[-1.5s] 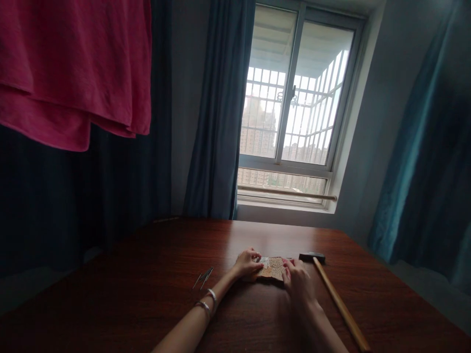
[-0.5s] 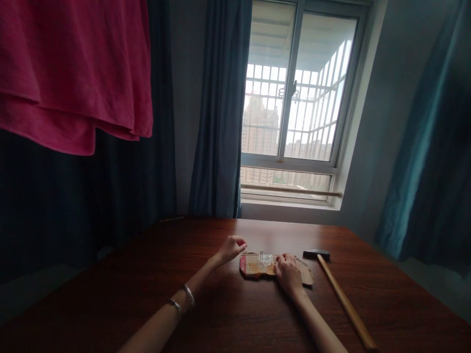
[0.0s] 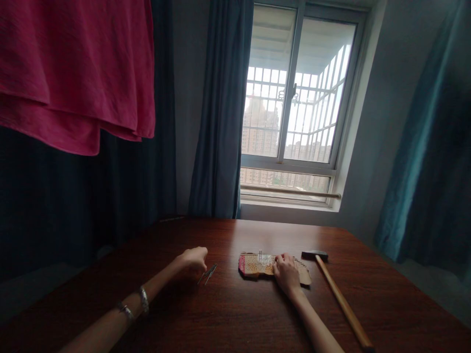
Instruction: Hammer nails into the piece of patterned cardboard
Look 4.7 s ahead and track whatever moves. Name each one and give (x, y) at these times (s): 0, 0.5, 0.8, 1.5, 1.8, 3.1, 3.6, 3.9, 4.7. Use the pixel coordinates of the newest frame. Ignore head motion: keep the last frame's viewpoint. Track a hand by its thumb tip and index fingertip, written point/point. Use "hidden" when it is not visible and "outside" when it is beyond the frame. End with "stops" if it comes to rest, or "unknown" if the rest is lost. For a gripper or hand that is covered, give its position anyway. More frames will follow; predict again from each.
left hand: (203, 272)/(201, 270) (201, 274)/(199, 273) (210, 263)/(208, 265) (265, 250)/(265, 254) (267, 252)/(267, 255) unknown
right hand: (277, 263)/(277, 263) (277, 262)/(276, 262) (281, 259)/(279, 253) (266, 257)/(263, 256) (270, 255)/(268, 256) (273, 249)/(271, 247) (267, 253)/(264, 252) (266, 255)/(263, 254) (266, 257)/(263, 258)

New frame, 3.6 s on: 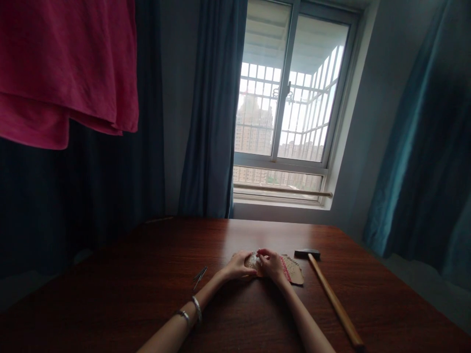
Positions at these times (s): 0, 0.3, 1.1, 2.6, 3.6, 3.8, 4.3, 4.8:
wooden-handled hammer: (326, 286) (326, 286) (326, 286) (326, 287) (283, 269) (276, 268) stops
right hand: (260, 254)/(257, 253) (259, 256)/(256, 255) (259, 258)/(256, 259) (332, 304)/(341, 300) (297, 288)/(292, 274) (287, 287)/(284, 274) (285, 293)/(279, 278) (285, 297)/(279, 280)

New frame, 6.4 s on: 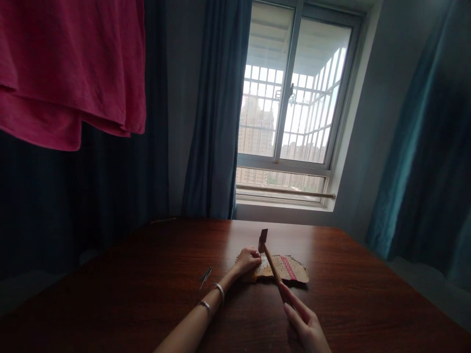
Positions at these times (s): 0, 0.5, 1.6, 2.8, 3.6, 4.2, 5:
wooden-handled hammer: (277, 276) (277, 273) (311, 270) (327, 285) (329, 290) stops
left hand: (260, 260)/(260, 260) (261, 259)/(260, 261) (261, 260)/(261, 261) (261, 260)/(261, 260) (260, 260)/(261, 260) (258, 256)/(260, 250) (205, 272)/(202, 272)
right hand: (286, 303)/(280, 285) (285, 302)/(279, 284) (317, 288)/(317, 277) (334, 302)/(337, 305) (284, 258)/(281, 257) (279, 261)/(276, 262) (279, 261)/(276, 261)

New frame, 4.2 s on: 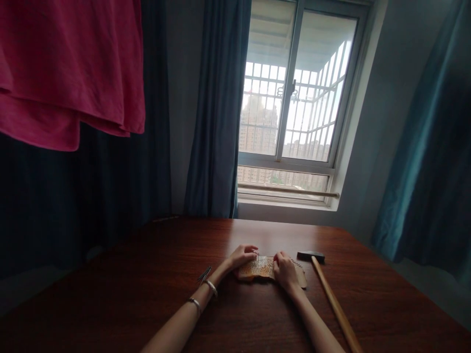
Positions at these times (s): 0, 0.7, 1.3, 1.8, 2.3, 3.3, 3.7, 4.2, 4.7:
thin metal nail: (205, 274) (205, 274) (204, 273) (206, 272) (227, 249) (262, 256) (264, 253) (266, 258) (263, 257)
left hand: (257, 256)/(259, 250) (203, 271)/(201, 272) (208, 271)/(203, 270) (210, 270)/(204, 271) (230, 247)/(228, 252) (262, 254)/(263, 257) (263, 251)/(262, 253) (257, 252)/(256, 238) (255, 259)/(257, 243)
right hand: (278, 261)/(275, 263) (278, 262)/(275, 261) (279, 262)/(275, 262) (278, 261)/(275, 262) (276, 254)/(273, 249) (262, 257)/(261, 256) (264, 259)/(263, 254) (269, 254)/(267, 252) (266, 255)/(262, 253)

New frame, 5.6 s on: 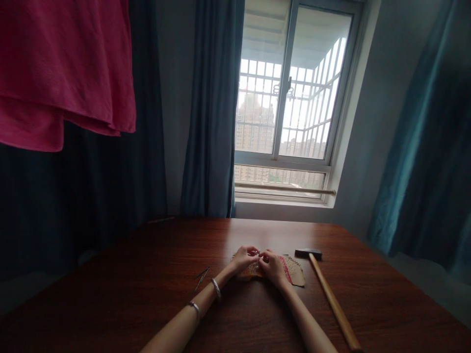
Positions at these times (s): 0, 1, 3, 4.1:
wooden-handled hammer: (326, 287) (326, 287) (285, 274) (278, 277)
right hand: (261, 259)/(258, 259) (274, 254)/(269, 251) (300, 302)/(298, 309) (293, 303)/(287, 302)

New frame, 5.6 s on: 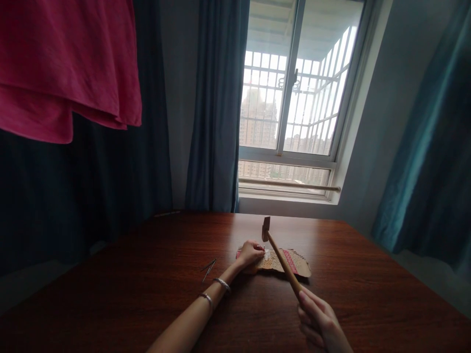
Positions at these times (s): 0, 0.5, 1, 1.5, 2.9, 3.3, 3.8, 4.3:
wooden-handled hammer: (286, 267) (284, 272) (285, 273) (300, 268) (330, 286) (331, 289) (318, 276) (318, 276)
left hand: (264, 253)/(264, 253) (263, 253)/(264, 253) (263, 253)/(264, 252) (263, 253)/(264, 253) (263, 253)/(264, 253) (262, 253)/(264, 253) (258, 254)/(261, 253) (259, 256)/(260, 238)
right hand: (300, 294)/(295, 299) (299, 296)/(294, 299) (298, 298)/(290, 294) (310, 293)/(302, 281) (340, 307)/(339, 307) (342, 310)/(340, 312) (301, 264)/(299, 256) (283, 258)/(279, 258)

